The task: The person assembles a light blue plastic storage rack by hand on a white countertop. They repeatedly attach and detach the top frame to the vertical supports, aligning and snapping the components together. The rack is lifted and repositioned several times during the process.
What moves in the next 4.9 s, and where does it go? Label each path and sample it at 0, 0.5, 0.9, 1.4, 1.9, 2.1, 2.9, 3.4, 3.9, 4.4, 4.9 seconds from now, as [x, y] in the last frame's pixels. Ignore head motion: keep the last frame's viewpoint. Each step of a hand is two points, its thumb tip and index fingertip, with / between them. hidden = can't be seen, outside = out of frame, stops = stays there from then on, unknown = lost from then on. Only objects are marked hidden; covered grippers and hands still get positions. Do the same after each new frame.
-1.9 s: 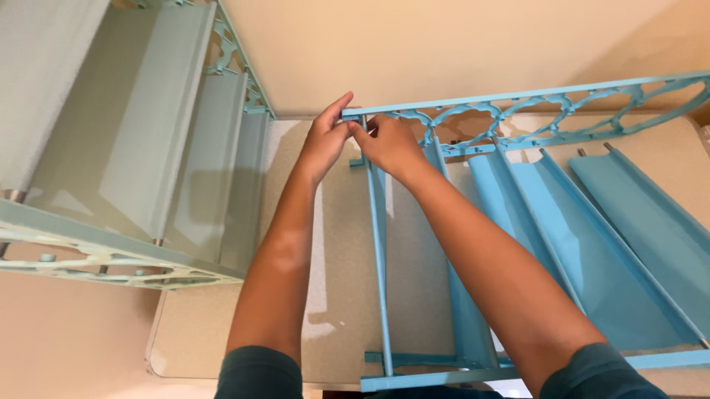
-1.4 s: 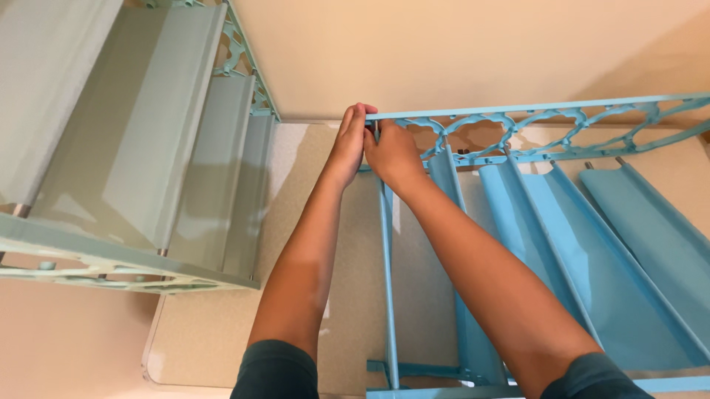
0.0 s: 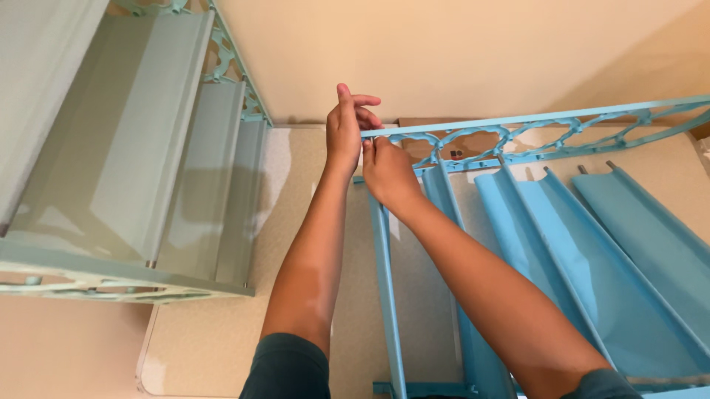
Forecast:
light blue lattice side panel: [538, 135] [536, 136] [535, 135] [536, 140] [533, 136] [524, 137] [520, 155] [521, 152] [517, 149] [516, 142] [528, 136]
left hand: [339, 88]/[377, 106] [333, 89]/[363, 110] [333, 87]/[360, 106] [330, 85]/[355, 103] [333, 87]/[355, 102] [342, 129]/[332, 139] [368, 144]/[381, 164] [367, 145]/[381, 166] [364, 146]/[380, 166] [364, 150]/[380, 169] [363, 144]/[377, 163]
right hand: [366, 141]/[373, 153] [367, 144]/[373, 158] [365, 142]/[372, 156] [367, 142]/[373, 155] [364, 141]/[378, 159] [387, 135]/[394, 122] [384, 142]/[389, 142] [387, 145]/[386, 141] [382, 142]/[382, 138] [379, 143]/[379, 137] [395, 117]/[390, 103]

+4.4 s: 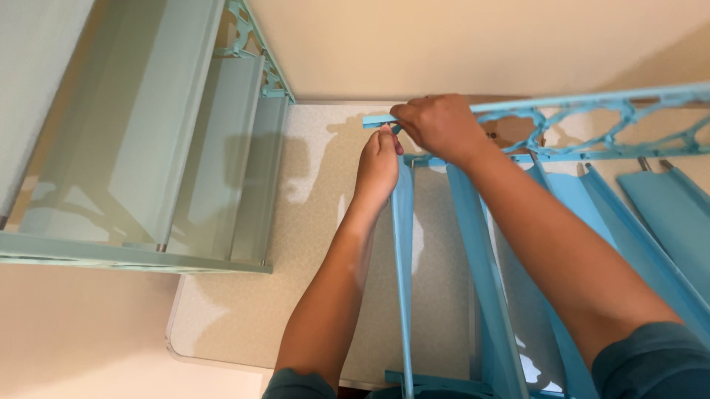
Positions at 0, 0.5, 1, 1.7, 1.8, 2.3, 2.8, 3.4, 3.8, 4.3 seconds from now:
light blue lattice side panel: [551, 126] [565, 120] [571, 145] [599, 180] [608, 177] [608, 177] [608, 177] [608, 177] [608, 177] [621, 168]
light blue lattice side panel: [531, 393] [531, 393] [531, 393] [531, 393] [531, 393] outside [573, 386] [571, 392] [548, 367] [531, 368]
blue fabric shelf with metal rods: [404, 260] [407, 260] [413, 272] [449, 364] stops
left hand: [383, 128]/[399, 149] [383, 122]/[396, 143] [386, 135]/[395, 150] [390, 187]/[373, 163] [377, 221]/[378, 204] [395, 383]/[385, 347] [337, 313]/[330, 290] [357, 353]/[329, 336] [575, 300]/[606, 266] [555, 205]/[572, 177]
right hand: [400, 122]/[400, 116] [418, 94]/[414, 78] [430, 135]/[440, 103] [496, 225]/[498, 188] [527, 266]/[526, 223] outside/[591, 398] [507, 368]/[519, 353] outside outside outside

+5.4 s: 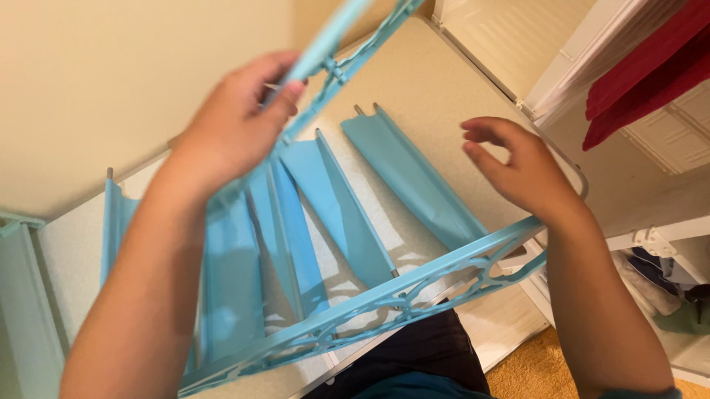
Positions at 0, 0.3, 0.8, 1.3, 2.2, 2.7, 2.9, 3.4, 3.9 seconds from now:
light blue lattice side panel: [327, 64] [298, 52] [313, 70] [423, 42] [477, 121] [479, 123] [478, 122] [463, 139] [458, 141]
blue fabric shelf with metal rods: [413, 183] [413, 183] [413, 183] [413, 183] [413, 183] [413, 183] [413, 183] [397, 172] [395, 174]
left hand: [300, 85]/[306, 61] [250, 22]/[271, 26] outside/[254, 1] [348, 82]/[362, 80] [452, 149]/[456, 148] [470, 155]/[457, 169] [478, 200]/[436, 217] [464, 221]/[421, 223] [466, 206]/[424, 213]
right hand: [466, 146]/[465, 124] [415, 151]/[413, 123] [373, 161]/[377, 130] [517, 130]/[530, 83] [670, 218]/[618, 199] [637, 212]/[619, 193] [633, 209]/[619, 189] [574, 227]/[576, 208] [560, 231]/[590, 222]

